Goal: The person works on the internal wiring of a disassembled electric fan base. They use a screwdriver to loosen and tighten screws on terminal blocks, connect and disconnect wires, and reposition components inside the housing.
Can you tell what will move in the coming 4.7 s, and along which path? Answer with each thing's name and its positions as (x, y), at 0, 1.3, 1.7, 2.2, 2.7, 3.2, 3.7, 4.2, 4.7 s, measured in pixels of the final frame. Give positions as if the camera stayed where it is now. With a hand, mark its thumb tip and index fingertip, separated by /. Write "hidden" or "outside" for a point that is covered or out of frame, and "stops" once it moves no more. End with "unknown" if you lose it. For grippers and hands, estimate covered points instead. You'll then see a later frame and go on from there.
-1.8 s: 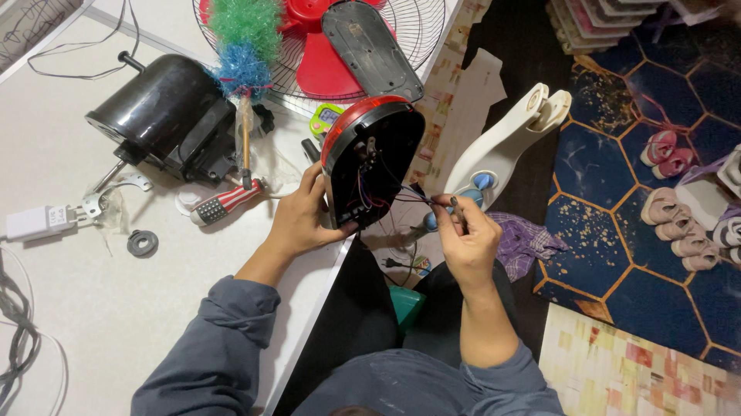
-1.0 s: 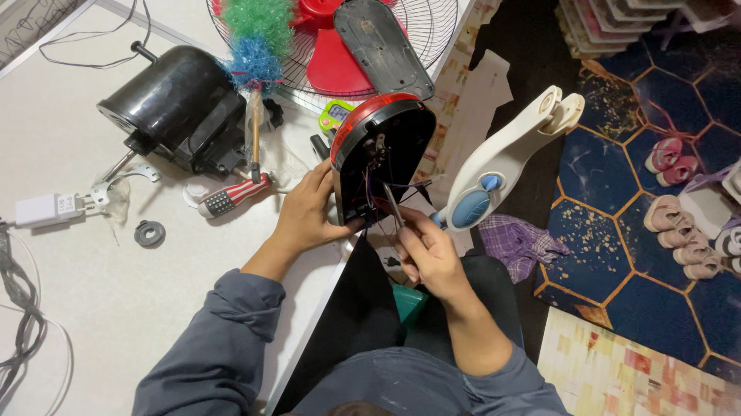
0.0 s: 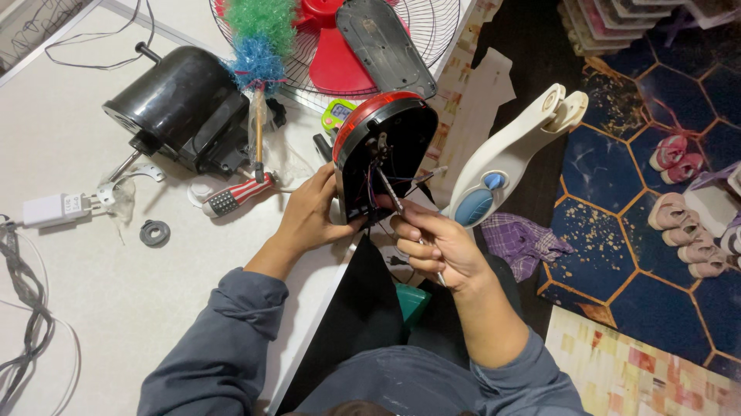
black and red fan base housing: (382, 156) (390, 157) (393, 150) (386, 143) (378, 163) (395, 151) (365, 144) (365, 149) (367, 152)
metal screwdriver shaft: (405, 220) (411, 217) (422, 174) (421, 166) (400, 228) (425, 173) (400, 199) (398, 178) (395, 192)
left hand: (362, 222)/(351, 173) (364, 228)/(356, 173) (371, 225)/(357, 166) (371, 216)/(355, 159) (356, 228)/(344, 175) (368, 231)/(358, 168) (359, 213)/(337, 168) (357, 215)/(338, 171) (357, 213)/(337, 174)
right hand: (412, 212)/(382, 201) (412, 204)/(400, 220) (441, 198)/(441, 196) (425, 180)/(428, 177) (401, 208)/(385, 218) (446, 190)/(441, 174) (401, 194)/(391, 197) (408, 187)/(413, 188) (396, 198)/(400, 195)

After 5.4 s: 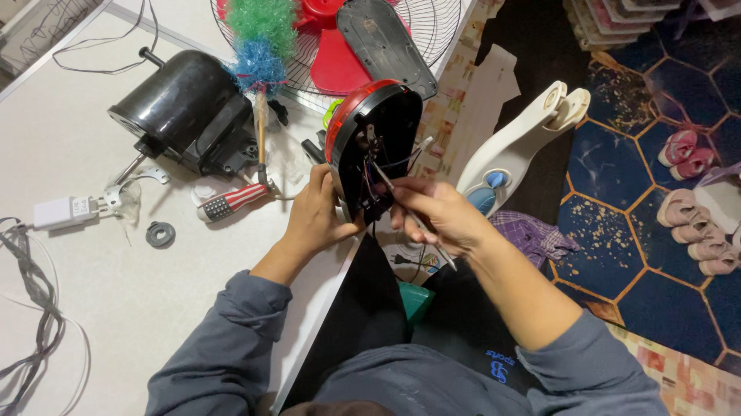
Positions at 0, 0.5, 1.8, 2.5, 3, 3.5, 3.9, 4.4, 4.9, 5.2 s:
black and red fan base housing: (372, 150) (363, 145) (343, 142) (325, 148) (309, 160) (305, 160) (307, 155) (311, 155) (320, 153) (334, 155)
metal screwdriver shaft: (408, 208) (399, 172) (382, 183) hidden hidden hidden hidden hidden hidden (394, 203)
left hand: (362, 215)/(342, 173) (361, 212)/(335, 166) (345, 207)/(322, 151) (305, 214)/(234, 136) (310, 180)/(301, 179) (309, 185)/(294, 187) (312, 196)/(302, 199) (300, 194)/(287, 192) (227, 182)/(224, 175) (77, 189)/(68, 188)
right hand: (398, 191)/(383, 189) (410, 181)/(411, 179) (381, 189)/(382, 172) (368, 194)/(366, 182) (360, 201)/(356, 182) (359, 203)/(353, 182) (357, 200)/(353, 183) (356, 199)/(354, 185) (358, 200)/(355, 188) (361, 203)/(361, 193)

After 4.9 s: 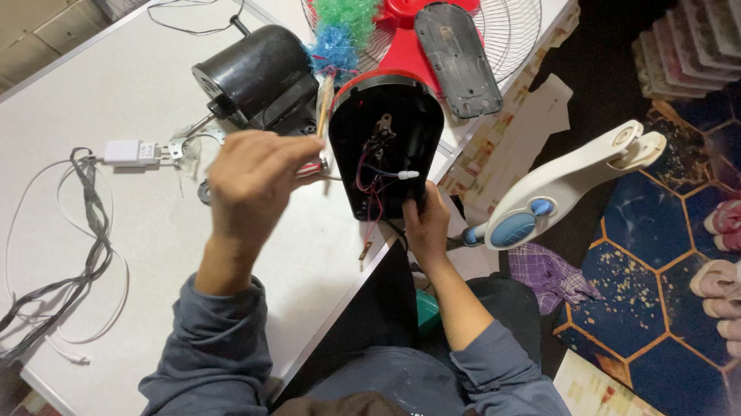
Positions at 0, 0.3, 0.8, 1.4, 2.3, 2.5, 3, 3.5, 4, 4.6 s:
black and red fan base housing: (384, 143) (398, 148) (404, 149) (405, 143) (441, 144) stops
left hand: (310, 153)/(312, 145) (162, 128)/(156, 125) (170, 137)/(171, 130) (367, 237)/(380, 231) (226, 167)/(193, 147) (228, 169)/(194, 147) (230, 170)/(205, 158) (226, 170)/(193, 155) (229, 173)/(203, 162) (202, 161)/(195, 158)
right hand: (410, 197)/(411, 185) (413, 201)/(414, 191) (413, 201)/(415, 194) (414, 199)/(415, 192) (429, 198)/(428, 189) stops

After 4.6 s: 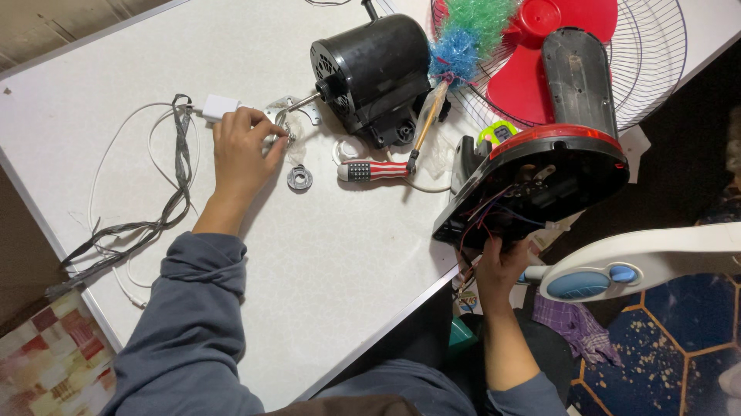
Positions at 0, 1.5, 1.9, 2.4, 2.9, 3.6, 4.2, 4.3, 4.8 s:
black and red fan base housing: (528, 185) (461, 161) (457, 158) (449, 153) (450, 154) (444, 153) (457, 166) (469, 170) (523, 182)
metal screwdriver shaft: hidden (491, 237) (489, 241) (484, 238) (479, 242) (476, 239) (486, 236) (494, 239) (515, 246)
left hand: (286, 141)/(281, 137) (492, 179)/(485, 146) (476, 174)/(467, 151) (457, 163)/(449, 144) (457, 163)/(450, 148) (444, 163)/(435, 140) (489, 195)/(439, 153) (481, 200)/(424, 153) (494, 203)/(491, 141)
right hand: (496, 235)/(499, 226) (479, 231)/(491, 215) (479, 231)/(488, 212) (474, 232)/(485, 212) (466, 231)/(480, 216) (458, 230)/(474, 215) (472, 228)/(479, 213) (478, 229)/(479, 217) (496, 246)/(510, 226)

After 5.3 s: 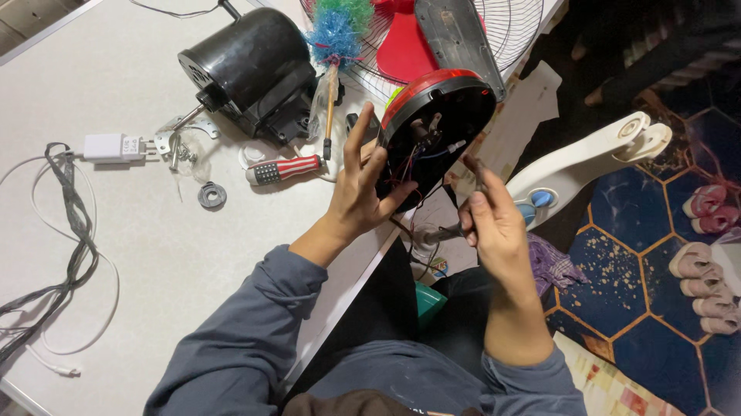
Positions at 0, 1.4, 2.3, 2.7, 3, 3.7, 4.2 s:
black and red fan base housing: (431, 134) (434, 142) (430, 137) (432, 135) (440, 143) (443, 137) (448, 131)
metal screwdriver shaft: (480, 185) (471, 177) (471, 168) (470, 153) (470, 171) (471, 172) (502, 176)
left hand: (413, 181)/(382, 138) (425, 186)/(417, 146) (408, 172)/(407, 161) (406, 169)/(410, 162) (408, 171)/(408, 158) (427, 156)/(415, 115) (431, 151)/(433, 123)
right hand: (475, 196)/(471, 167) (468, 173)/(449, 172) (471, 168)/(460, 187) (478, 162)/(482, 161) (478, 185)/(475, 165) (476, 180)/(468, 155) (500, 189)/(495, 172)

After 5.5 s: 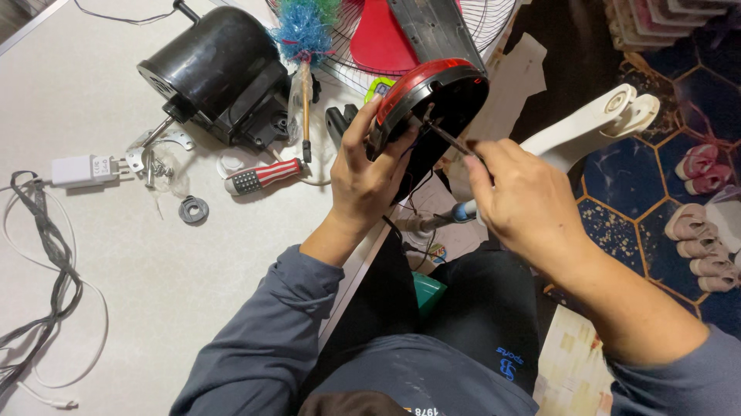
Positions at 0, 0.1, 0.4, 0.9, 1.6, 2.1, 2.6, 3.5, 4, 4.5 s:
black and red fan base housing: (425, 122) (425, 121) (432, 124) (424, 123) (425, 125) (423, 124) (419, 122) (410, 128) (408, 130) (399, 131)
metal screwdriver shaft: (472, 155) (476, 156) (457, 158) (465, 168) (469, 140) (452, 129) (487, 139) (443, 145) (453, 155) (444, 156)
left hand: (409, 146)/(414, 126) (410, 147)/(414, 131) (414, 155)/(415, 139) (408, 148)/(412, 125) (409, 148)/(411, 132) (404, 148)/(410, 133) (403, 145)/(404, 122) (391, 152)/(399, 149) (331, 165)/(326, 163) (156, 168)/(147, 162)
right hand: (470, 163)/(472, 158) (471, 163)/(475, 158) (453, 174)/(459, 153) (467, 179)/(468, 165) (440, 150)/(449, 137) (433, 130)/(440, 119) (436, 148)/(443, 143) (408, 159)/(410, 157) (426, 152)/(432, 151) (419, 153)/(425, 152)

